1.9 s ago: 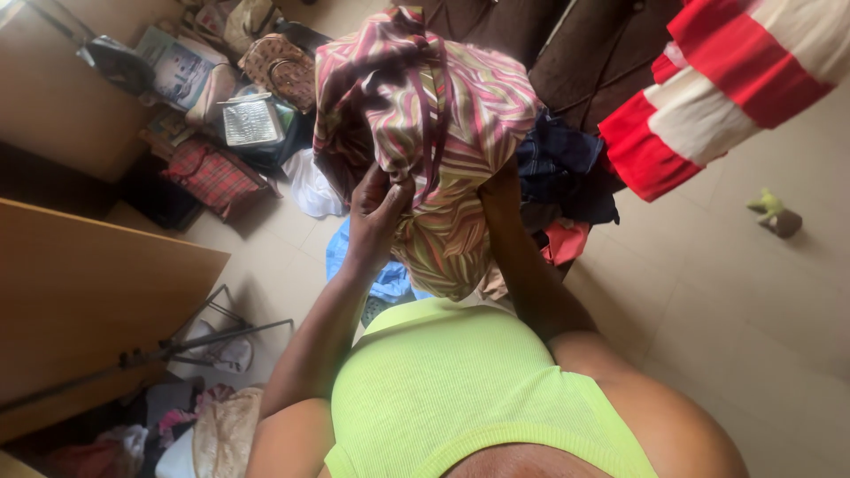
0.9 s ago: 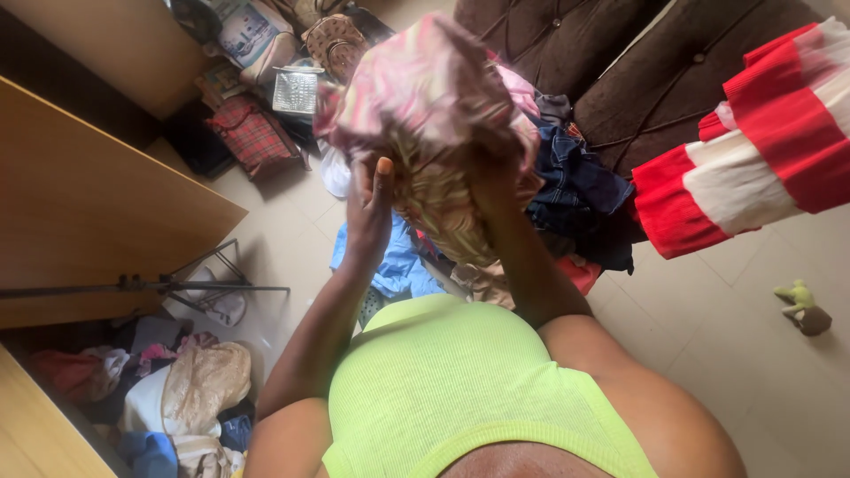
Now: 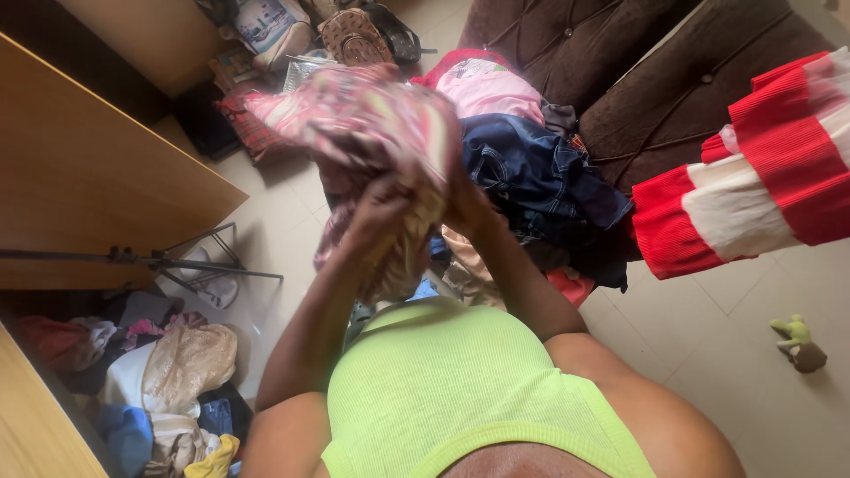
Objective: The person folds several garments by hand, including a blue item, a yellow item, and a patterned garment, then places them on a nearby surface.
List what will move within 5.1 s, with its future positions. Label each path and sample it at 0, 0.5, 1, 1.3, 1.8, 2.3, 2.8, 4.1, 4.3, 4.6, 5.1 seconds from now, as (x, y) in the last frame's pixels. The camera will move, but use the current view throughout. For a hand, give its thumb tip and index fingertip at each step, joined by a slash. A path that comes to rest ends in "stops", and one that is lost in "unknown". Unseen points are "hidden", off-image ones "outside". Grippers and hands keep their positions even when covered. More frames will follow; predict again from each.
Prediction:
pink and brown patterned garment: (375, 159) (390, 175) (322, 163) (311, 164) (317, 151) (331, 167) (309, 187) (321, 204) (331, 201) (302, 197) (289, 193)
left hand: (413, 198)/(420, 186) (356, 201)/(369, 197) (317, 198)/(320, 173) (310, 195)/(300, 185) (324, 209)/(325, 202) (270, 172)/(254, 145) (243, 169)/(243, 151) (286, 171)/(280, 143) (254, 169)/(254, 149) (251, 175)/(250, 158) (210, 163)/(206, 146)
right hand: (452, 158)/(423, 172) (411, 160)/(401, 136) (357, 248)/(343, 225) (404, 153)/(377, 159) (397, 133)/(382, 125) (382, 140)/(390, 101) (382, 130)/(380, 116) (365, 157)/(347, 146) (404, 164)/(393, 172) (361, 151)/(401, 99) (358, 171)/(354, 164)

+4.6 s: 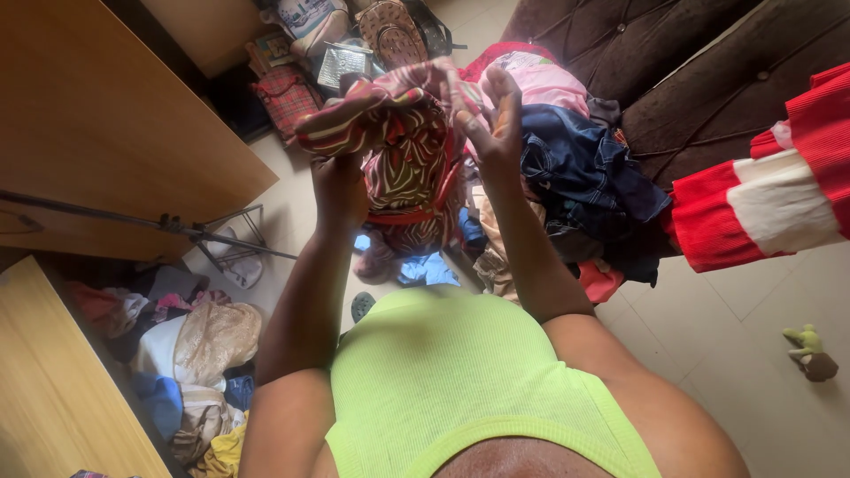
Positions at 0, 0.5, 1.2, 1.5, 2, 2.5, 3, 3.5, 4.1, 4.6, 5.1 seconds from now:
pink and brown patterned garment: (401, 157) (387, 153) (421, 132) (418, 119) (410, 191) (412, 195) (414, 201) (398, 187) (400, 202) (397, 172) (389, 131)
left hand: (364, 130)/(365, 113) (331, 115)/(328, 99) (416, 165)/(402, 143) (400, 155)/(400, 145) (390, 154)/(388, 146) (391, 150)/(392, 152) (392, 134)/(393, 157) (344, 135)/(344, 155) (408, 162)/(407, 141) (367, 118)/(365, 111) (412, 149)/(390, 122)
right hand: (463, 115)/(497, 70) (444, 139)/(443, 131) (472, 69)/(475, 57) (487, 72)/(468, 40) (422, 148)/(419, 146) (427, 158)/(404, 149) (424, 173)/(406, 155) (477, 129)/(468, 135) (425, 154)/(411, 145) (443, 139)/(437, 128) (425, 111)/(430, 112)

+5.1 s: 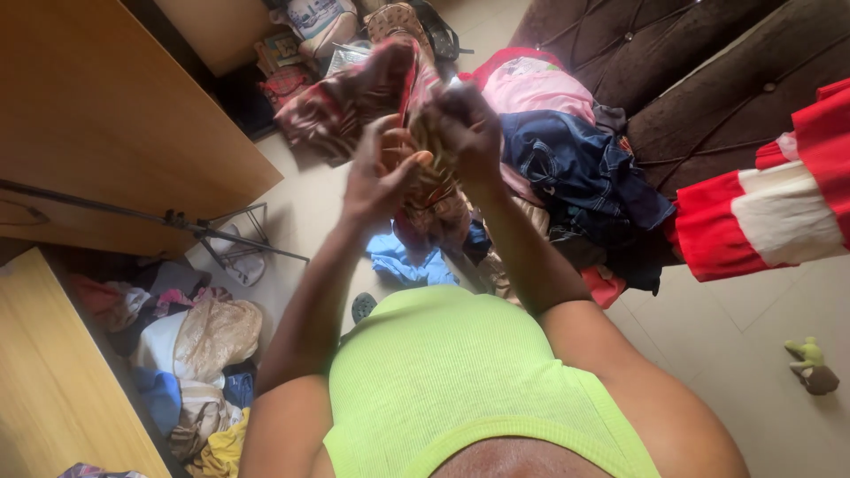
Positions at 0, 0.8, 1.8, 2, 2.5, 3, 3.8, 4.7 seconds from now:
pink and brown patterned garment: (396, 130) (401, 183) (407, 169) (413, 163) (423, 166) (422, 169) (416, 178) (413, 183)
left hand: (418, 149)/(397, 121) (397, 139)/(407, 122) (320, 125)/(327, 128) (324, 114)/(323, 104) (373, 145)/(359, 116) (354, 134)/(347, 130) (361, 144)/(358, 134) (333, 135)/(340, 140)
right hand: (432, 112)/(437, 112) (442, 145)/(429, 84) (500, 143)/(499, 131) (498, 122)/(496, 113) (512, 101)/(517, 90) (518, 108)/(517, 90) (503, 129)/(514, 120) (523, 121)/(513, 112)

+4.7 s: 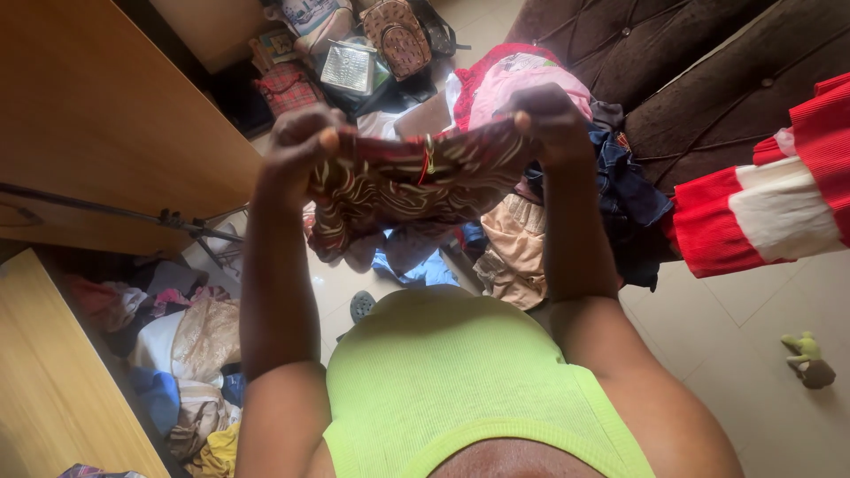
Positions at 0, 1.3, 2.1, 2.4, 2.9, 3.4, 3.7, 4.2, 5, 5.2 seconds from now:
pink and brown patterned garment: (412, 183) (392, 173) (409, 147) (411, 145) (418, 142) (425, 162) (421, 149) (414, 143) (427, 168) (419, 172)
left hand: (331, 135)/(337, 140) (367, 119)/(372, 86) (326, 126)/(337, 107) (318, 99)/(330, 80) (426, 147)/(356, 88) (409, 165)/(412, 154) (390, 142)/(396, 146) (365, 111)/(397, 118) (396, 128)/(400, 120) (397, 123)/(407, 116)
right hand: (521, 120)/(512, 111) (427, 151)/(414, 142) (443, 84)/(432, 71) (461, 88)/(445, 70) (469, 81)/(449, 72) (466, 95)/(449, 96) (478, 90)/(446, 65) (451, 133)/(442, 106) (479, 114)/(506, 75) (409, 201)/(418, 116)

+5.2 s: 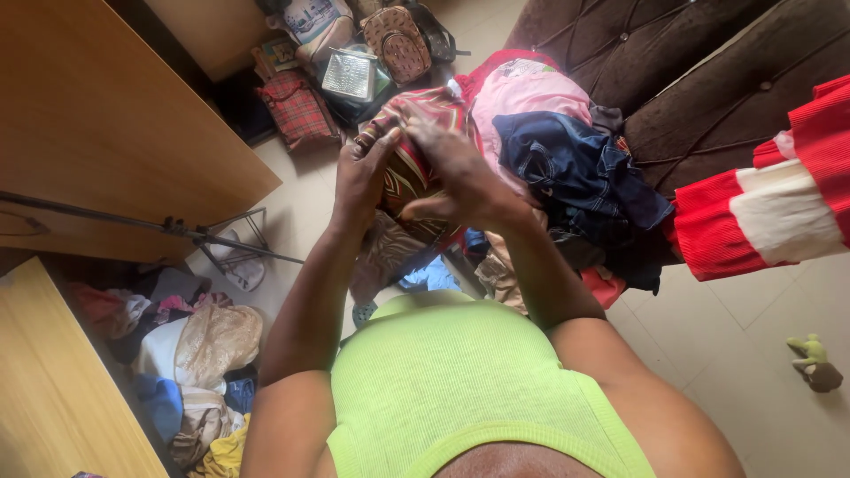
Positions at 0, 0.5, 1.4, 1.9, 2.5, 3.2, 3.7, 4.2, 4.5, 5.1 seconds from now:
pink and brown patterned garment: (414, 179) (412, 212) (404, 172) (426, 164) (409, 145) (384, 152) (384, 157) (375, 174) (369, 182) (398, 141)
left hand: (392, 131)/(402, 124) (398, 154)/(404, 147) (371, 128)/(379, 124) (405, 168)/(399, 131) (349, 138)/(420, 133) (352, 146)/(402, 123) (328, 143)/(384, 128) (312, 152)/(363, 176) (292, 153)/(344, 124) (346, 148)/(356, 151)
right hand: (404, 207)/(413, 124) (430, 196)/(417, 167) (436, 195)/(430, 147) (465, 124)/(461, 113) (447, 139)/(431, 140) (413, 177)/(445, 97) (379, 247)/(389, 136) (405, 200)/(387, 152) (413, 237)/(373, 198) (475, 101)/(459, 82)

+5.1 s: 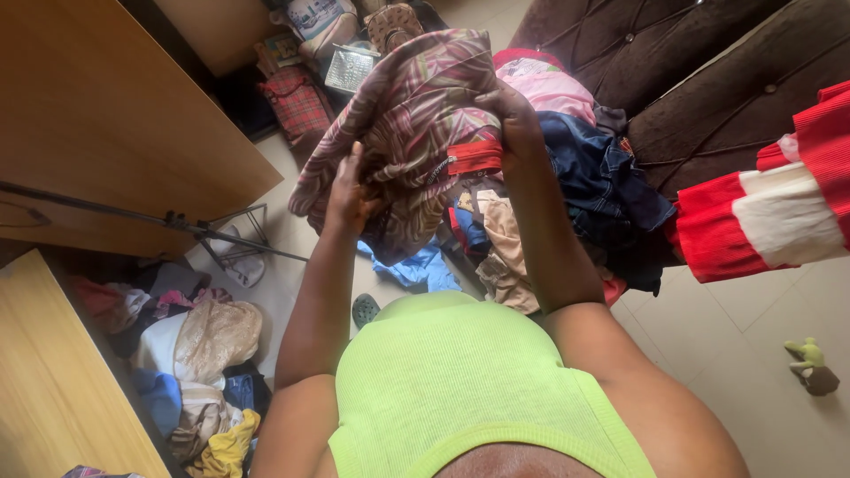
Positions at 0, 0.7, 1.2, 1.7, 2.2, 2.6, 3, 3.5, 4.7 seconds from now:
pink and brown patterned garment: (405, 139) (434, 167) (419, 154) (421, 154) (424, 161) (426, 168) (413, 191) (431, 160) (377, 121)
left hand: (353, 145)/(361, 149) (402, 166)/(401, 130) (360, 132)/(365, 129) (373, 149)/(363, 120) (397, 183)/(344, 94) (388, 155)/(368, 127) (359, 155)/(358, 134) (353, 130)/(327, 110) (346, 147)/(353, 121)
right hand: (484, 100)/(468, 80) (523, 147)/(463, 128) (525, 107)/(498, 83) (467, 123)/(468, 112) (476, 130)/(466, 126) (488, 158)/(495, 107) (477, 197)/(497, 110) (487, 117)/(498, 97) (484, 141)/(456, 120)

